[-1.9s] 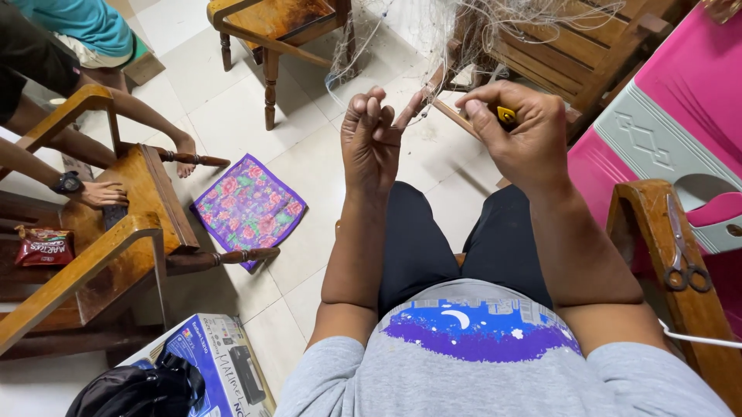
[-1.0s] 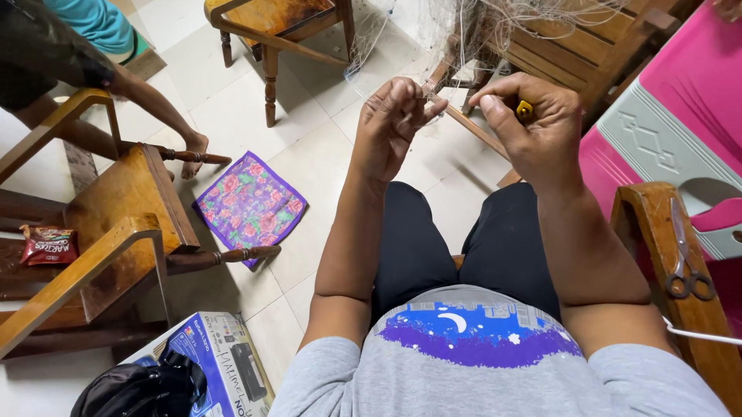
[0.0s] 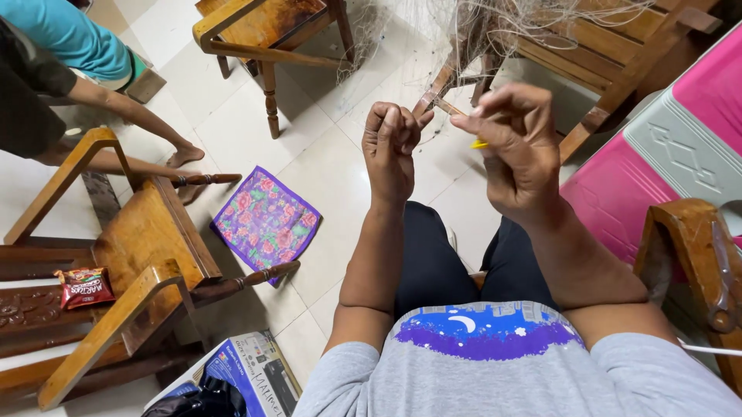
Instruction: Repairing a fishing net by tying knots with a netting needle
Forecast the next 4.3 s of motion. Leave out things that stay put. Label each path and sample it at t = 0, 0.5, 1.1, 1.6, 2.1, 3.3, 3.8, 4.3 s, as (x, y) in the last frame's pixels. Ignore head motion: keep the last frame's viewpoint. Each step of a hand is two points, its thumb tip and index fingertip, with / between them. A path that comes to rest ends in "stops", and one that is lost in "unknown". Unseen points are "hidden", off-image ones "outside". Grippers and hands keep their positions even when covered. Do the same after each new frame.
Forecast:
yellow netting needle: (481, 144) (435, 101) (429, 99) (414, 107) (499, 216) (512, 144) (489, 123) (490, 124)
translucent nylon fishing net: (487, 31) (481, 11) (469, 21) (464, 29) (465, 42) (487, 49) stops
left hand: (392, 111)/(399, 124) (389, 106)/(395, 120) (387, 105)/(391, 121) (392, 109)/(397, 118) (391, 118)/(401, 128) (450, 141)/(439, 135) (449, 139)/(445, 132) (453, 139)/(451, 131)
right hand: (472, 141)/(456, 118) (424, 99)/(417, 101) (416, 95)/(415, 97) (390, 129)/(395, 114) (476, 216)/(487, 211) (511, 150)/(497, 110) (478, 118)/(472, 124) (465, 137)/(471, 130)

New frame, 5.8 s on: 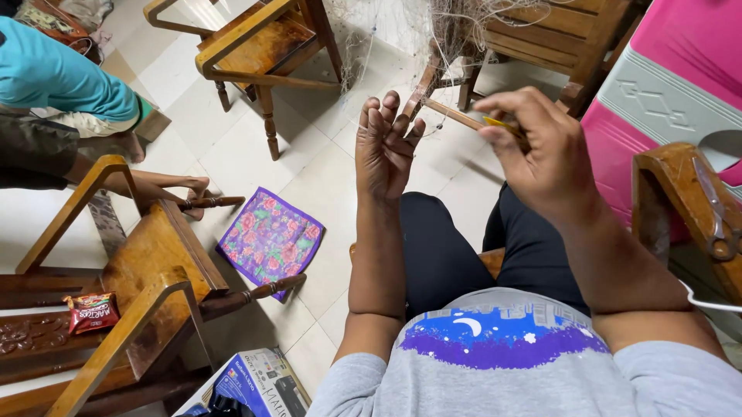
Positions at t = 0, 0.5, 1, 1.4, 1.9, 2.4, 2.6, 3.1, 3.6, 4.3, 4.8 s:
yellow netting needle: (506, 127) (492, 112) (482, 110) (479, 72) (435, 72) (417, 111) (415, 119) (519, 161) (503, 163) (483, 157) (476, 168)
translucent nylon fishing net: (446, 32) (428, 46) (436, 38) (433, 33) (446, 30) (447, 34) (446, 32) (428, 39) (421, 54) stops
left hand: (375, 112)/(379, 104) (375, 111)/(387, 97) (346, 118)/(362, 123) (347, 132)/(364, 140) (358, 137)/(372, 154) (367, 138)/(380, 158) (356, 141)/(375, 152) (376, 129)/(367, 127) (388, 123)/(377, 130) (377, 126)/(387, 144) (380, 137)/(381, 142)
right hand: (482, 123)/(478, 104) (470, 102)/(462, 103) (491, 115)/(449, 92) (434, 82)/(422, 89) (419, 83)/(402, 107) (408, 152)/(393, 148) (400, 159)/(395, 161) (523, 162)/(538, 156) (474, 160)/(483, 140) (461, 151)/(456, 133) (440, 158)/(437, 155)

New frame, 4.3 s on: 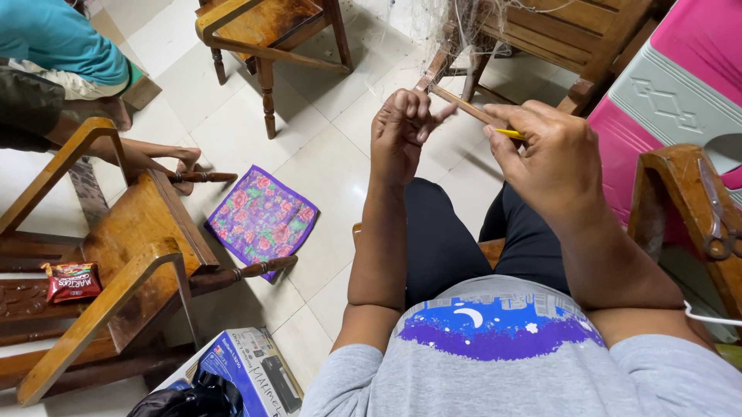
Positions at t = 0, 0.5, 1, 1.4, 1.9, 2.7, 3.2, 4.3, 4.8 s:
yellow netting needle: (512, 134) (511, 142) (512, 141) (505, 133) (513, 69) (448, 84) (504, 180) (517, 126) (522, 140)
translucent nylon fishing net: (454, 25) (455, 25) (460, 19) (472, 10) (469, 7) (480, 14) (462, 15) (474, 16) (472, 18)
left hand: (403, 97)/(410, 117) (407, 108)/(406, 114) (435, 107)/(410, 116) (441, 108)/(415, 120) (417, 100)/(393, 114) (430, 109)/(418, 106) (415, 99)/(390, 116) (431, 101)/(411, 114) (426, 104)/(405, 117)
right hand: (490, 128)/(486, 108) (473, 130)/(470, 127) (471, 127)/(468, 125) (465, 124)/(458, 125) (468, 78)/(455, 80) (421, 115)/(410, 92) (492, 173)/(486, 192) (485, 79)/(477, 96) (494, 99)/(487, 113)

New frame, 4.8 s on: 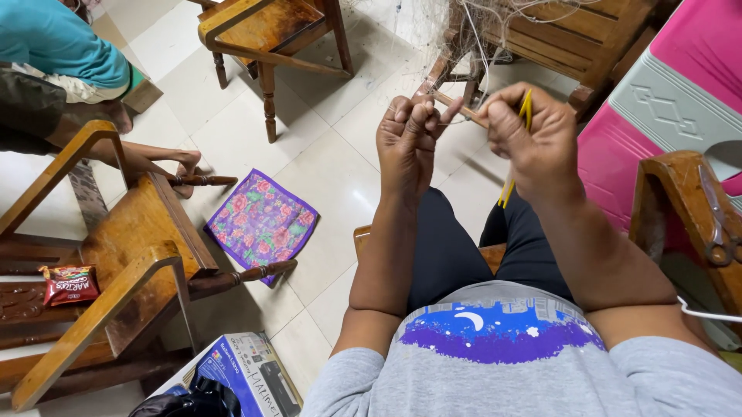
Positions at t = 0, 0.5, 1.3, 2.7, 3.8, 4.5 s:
yellow netting needle: (518, 145) (487, 142) (489, 80) (528, 137) (478, 70) (502, 138)
translucent nylon fishing net: (470, 25) (459, 28) (463, 26) (459, 26) (457, 30) (448, 38)
left hand: (424, 109)/(404, 121) (409, 105)/(382, 118) (410, 119)/(388, 128) (446, 119)/(411, 131) (416, 104)/(404, 124) (416, 101)/(400, 122)
right hand: (491, 105)/(484, 118) (482, 154)/(460, 116) (442, 86)/(441, 90) (544, 134)/(557, 136) (445, 76)/(443, 82) (518, 153)/(528, 143)

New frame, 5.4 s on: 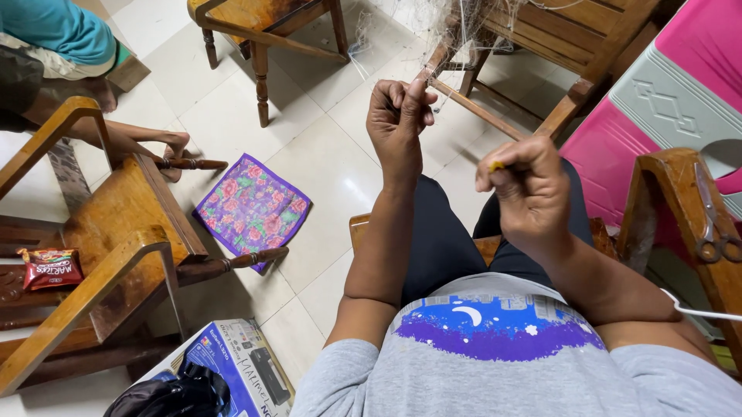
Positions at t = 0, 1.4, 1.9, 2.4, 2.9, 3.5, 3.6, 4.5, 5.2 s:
yellow netting needle: (499, 167) (446, 182) (436, 194) (518, 37) (477, 5) (463, 5) (456, 10) (446, 33) (442, 70)
translucent nylon fishing net: (461, 25) (469, 12) (476, 12) outside outside (438, 0) outside outside outside
left hand: (416, 83)/(401, 104) (353, 130)/(372, 98) (352, 134)/(394, 76) (347, 130)/(392, 63) (345, 129)/(383, 68) (342, 125)/(380, 65) (344, 126)/(381, 63) (350, 114)/(389, 63) (370, 122)/(396, 71)
right hand: (492, 168)/(492, 165) (448, 186)/(427, 177) (437, 200)/(419, 184) (485, 20)/(468, 17) (472, 2)/(440, 31) outside/(436, 25) outside/(431, 32) (441, 41)/(442, 52) (414, 121)/(416, 132)

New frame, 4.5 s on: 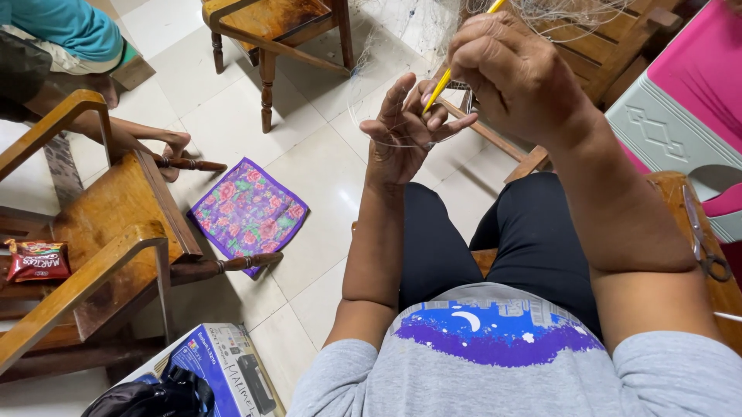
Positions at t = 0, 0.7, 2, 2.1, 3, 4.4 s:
yellow netting needle: (464, 53) (459, 86) (478, 218) (475, 221) (461, 81) (459, 82)
translucent nylon fishing net: (464, 21) (493, 21) (476, 27) (476, 27) (500, 20) (506, 20)
left hand: (365, 123)/(406, 78) (383, 132)/(412, 85) (375, 112)/(373, 99) (392, 108)/(380, 102) (409, 131)/(421, 115) (403, 133)/(424, 117)
right hand: (459, 61)/(459, 70) (430, 131)/(432, 142) (453, 213)/(443, 193) (451, 218)/(440, 194) (454, 82)/(457, 75) (453, 82)/(457, 76)

